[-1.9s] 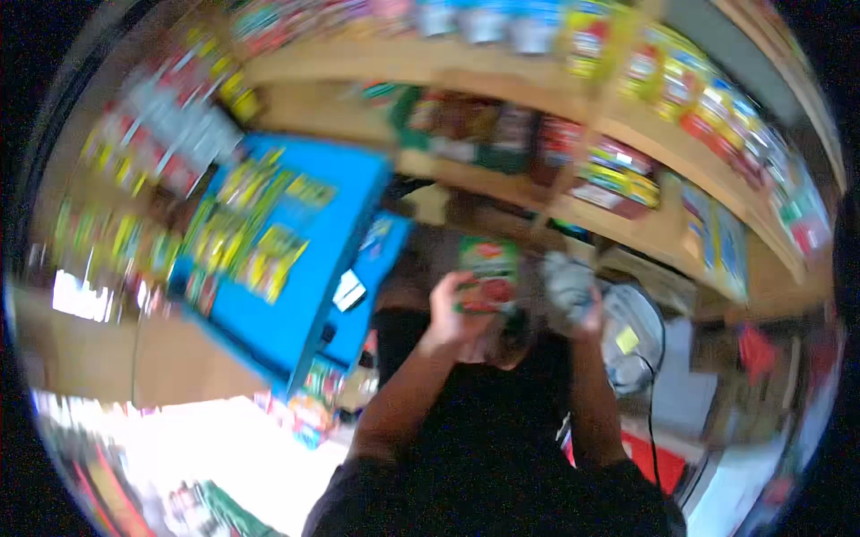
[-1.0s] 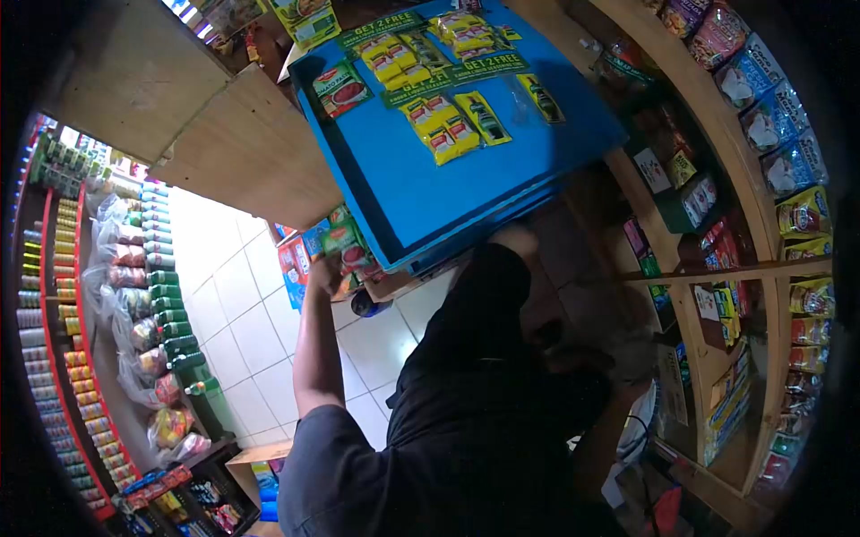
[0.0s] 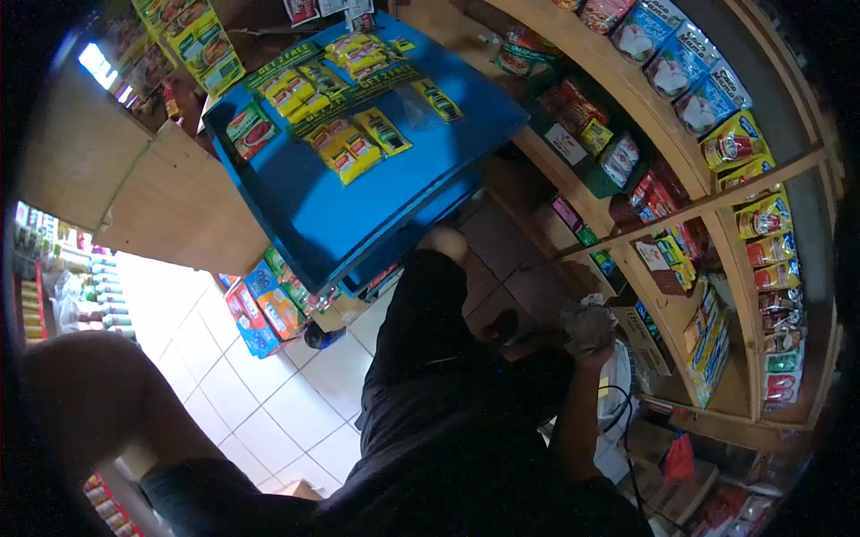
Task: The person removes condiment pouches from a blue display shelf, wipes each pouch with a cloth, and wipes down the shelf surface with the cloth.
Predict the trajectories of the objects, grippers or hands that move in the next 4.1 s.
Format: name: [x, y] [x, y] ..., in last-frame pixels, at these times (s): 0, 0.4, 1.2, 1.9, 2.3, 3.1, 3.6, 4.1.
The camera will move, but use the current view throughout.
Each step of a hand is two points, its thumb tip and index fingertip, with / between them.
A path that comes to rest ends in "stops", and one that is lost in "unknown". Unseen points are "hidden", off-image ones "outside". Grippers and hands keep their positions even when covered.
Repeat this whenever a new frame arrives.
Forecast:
green and red sauce pouch: [250, 130] [250, 130] [254, 122] [256, 114] [318, 144] [555, 281] stops
crumpled gray and blue cloth: [589, 329] [589, 328] [589, 326] [592, 326] [591, 323] [622, 302] [584, 264] [590, 269]
left hand: [230, 163]/[231, 123] [229, 125]/[222, 104] [258, 142]/[260, 126] [259, 118]/[263, 111] [243, 123]/[238, 110] [513, 249]/[569, 249] [525, 242]/[571, 247] [523, 239]/[573, 251]
right hand: [603, 322]/[609, 312] [610, 322]/[604, 310] [612, 318]/[605, 313] [616, 331]/[604, 315] [616, 331]/[605, 315] [655, 313]/[645, 287] [591, 272]/[590, 253] [589, 278]/[595, 255]

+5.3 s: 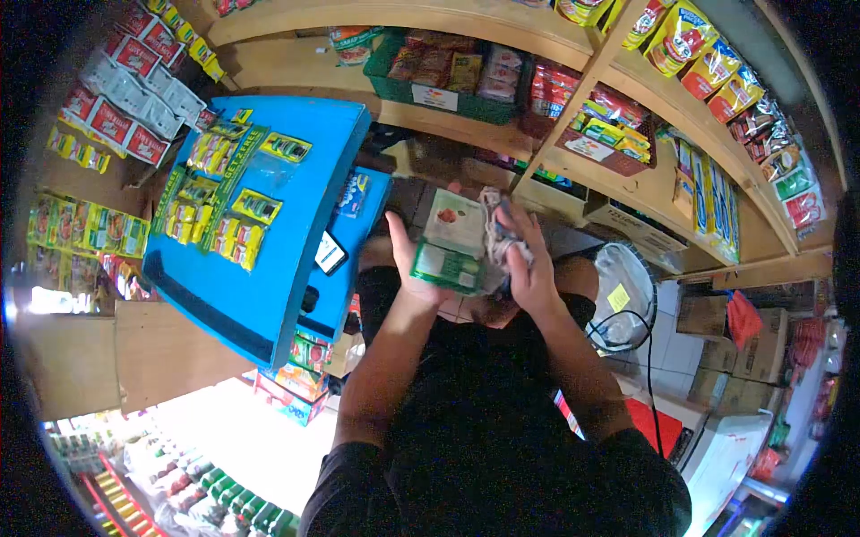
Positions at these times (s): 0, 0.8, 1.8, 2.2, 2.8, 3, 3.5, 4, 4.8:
green and red sauce pouch: [451, 243] [476, 252] [482, 251] [451, 262] [281, 368] stops
crumpled gray and blue cloth: [501, 236] [548, 244] [512, 215] [509, 252] [477, 255] [472, 252] [469, 251] [485, 244] [485, 243]
left hand: [388, 212]/[458, 187] [461, 238]/[477, 238] [462, 226]/[491, 221] [409, 253]/[433, 244] [250, 382]/[251, 370] [190, 413]/[187, 376] [207, 532]/[140, 460] [146, 254]/[148, 253] [169, 254]/[165, 255]
right hand: [505, 254]/[501, 216] [581, 231]/[557, 217] [515, 234]/[514, 208] [536, 234]/[520, 228] [505, 218]/[481, 220] [503, 214]/[476, 213] [502, 211]/[474, 212] [524, 213]/[494, 211] [520, 214]/[494, 215]

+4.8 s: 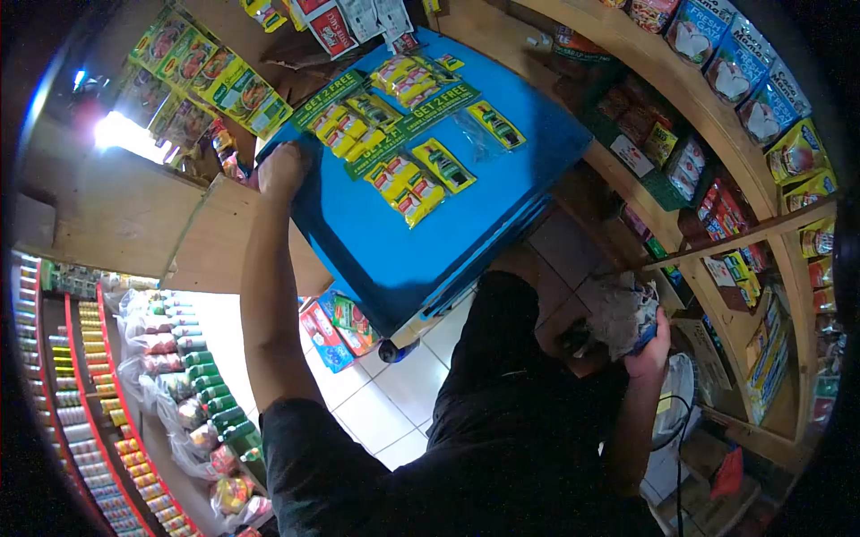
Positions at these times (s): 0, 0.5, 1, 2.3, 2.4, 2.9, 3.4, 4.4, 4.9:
crumpled gray and blue cloth: [621, 314] [619, 319] [596, 308] [278, 150] [283, 159] [313, 164] [341, 204] [403, 253] [389, 249]
left hand: [304, 155]/[297, 153] [331, 161]/[322, 157] [312, 425]/[310, 423] [289, 155]/[276, 141] [292, 164]/[282, 155] [321, 175]/[318, 165] [353, 235]/[356, 207] [403, 290]/[416, 279] [378, 267]/[382, 259]
right hand: [661, 307]/[641, 295] [660, 313]/[640, 300] [639, 297]/[615, 288] [683, 366]/[666, 315] [684, 368]/[666, 318] [680, 364]/[660, 318] [678, 364]/[654, 321] [674, 350]/[657, 322] [669, 356]/[655, 327]

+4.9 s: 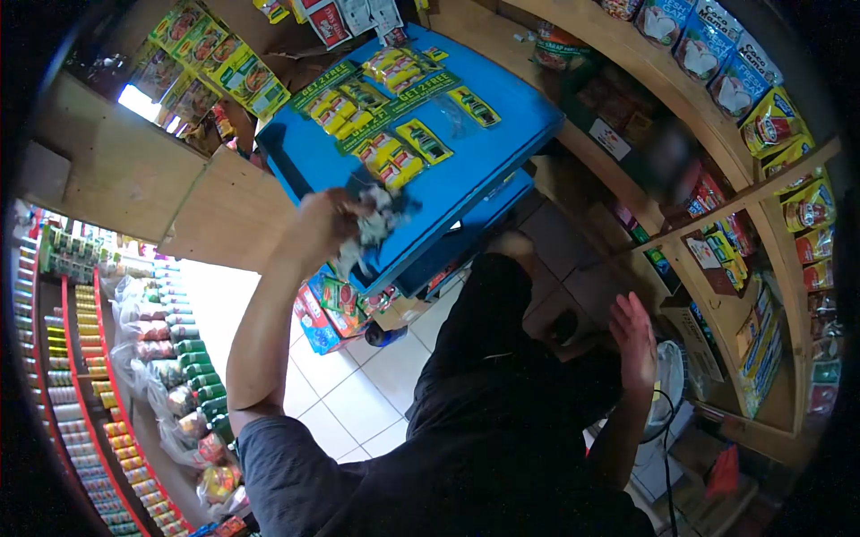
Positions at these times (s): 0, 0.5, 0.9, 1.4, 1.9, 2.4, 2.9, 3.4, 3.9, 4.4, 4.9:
crumpled gray and blue cloth: [372, 220] [377, 214] [262, 236] [297, 329] [381, 327] [530, 271] [742, 316] [727, 311] stops
left hand: [358, 226]/[362, 219] [357, 210]/[363, 206] [260, 237]/[263, 227] [300, 325]/[301, 321] [384, 316]/[383, 323] [546, 287]/[558, 276] [747, 333]/[757, 332] [597, 299]/[605, 281] [370, 301]/[366, 297] [351, 277]/[353, 282] [356, 292]/[354, 298]
right hand: [647, 320]/[633, 295] [620, 323]/[616, 298] [623, 401]/[609, 389] [614, 429]/[610, 434] [639, 389]/[639, 377] [656, 382]/[643, 369] [609, 393]/[603, 383] [598, 397]/[607, 386] [611, 413]/[618, 402] [731, 338]/[711, 329] [561, 344]/[544, 298]

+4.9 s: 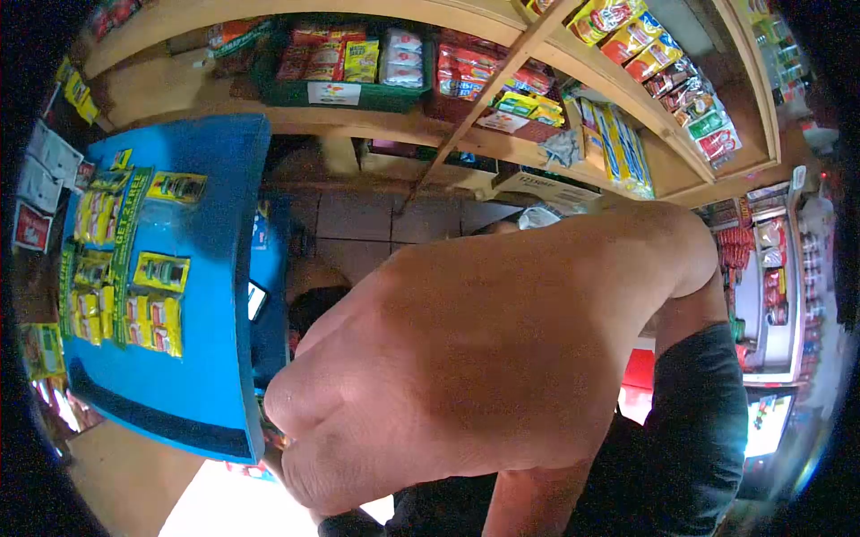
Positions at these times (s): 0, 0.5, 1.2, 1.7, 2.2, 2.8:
green and red sauce pouch: hidden hidden [337, 346] [451, 308] [120, 400] [99, 384]
left hand: [255, 418]/[258, 421] [258, 454]/[260, 451] [344, 339]/[287, 305] [348, 257]/[350, 243] [86, 397]/[93, 395] [116, 356]/[104, 364]
right hand: outside/[375, 469] [401, 517]/[323, 458] [408, 306]/[338, 258] [485, 234]/[472, 216] [554, 135]/[520, 128] [532, 158]/[511, 155]

